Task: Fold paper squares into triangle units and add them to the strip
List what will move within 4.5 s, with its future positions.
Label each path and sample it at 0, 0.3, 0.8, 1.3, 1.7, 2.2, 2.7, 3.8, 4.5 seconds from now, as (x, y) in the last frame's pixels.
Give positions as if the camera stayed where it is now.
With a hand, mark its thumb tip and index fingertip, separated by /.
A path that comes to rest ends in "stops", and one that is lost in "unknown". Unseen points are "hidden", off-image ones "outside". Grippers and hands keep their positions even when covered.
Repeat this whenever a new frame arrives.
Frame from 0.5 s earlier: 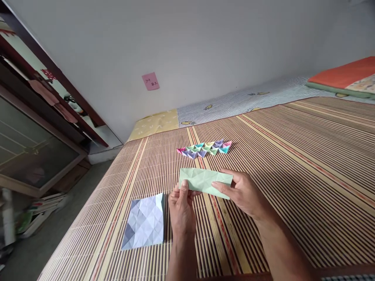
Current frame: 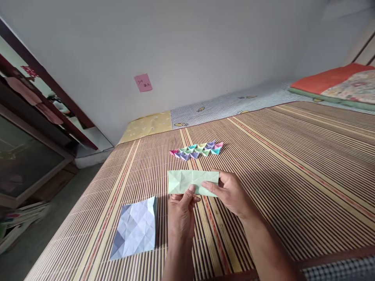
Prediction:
light green creased paper: (193, 182) (192, 183) (193, 182) (187, 182) (188, 184) (193, 181) (193, 181) (200, 181) (200, 190)
left hand: (198, 188)/(193, 188) (195, 185)/(194, 194) (194, 184)/(194, 194) (188, 184)/(188, 190) (191, 185)/(189, 192) (197, 186)/(201, 189) (199, 186)/(200, 189) (200, 187)/(198, 193) (201, 189)/(209, 204)
right hand: (201, 185)/(201, 180) (206, 180)/(212, 186) (209, 176)/(211, 183) (205, 191)/(195, 191) (204, 192)/(191, 194) (203, 182)/(209, 191) (203, 180)/(209, 187) (205, 185)/(208, 188) (209, 187)/(209, 191)

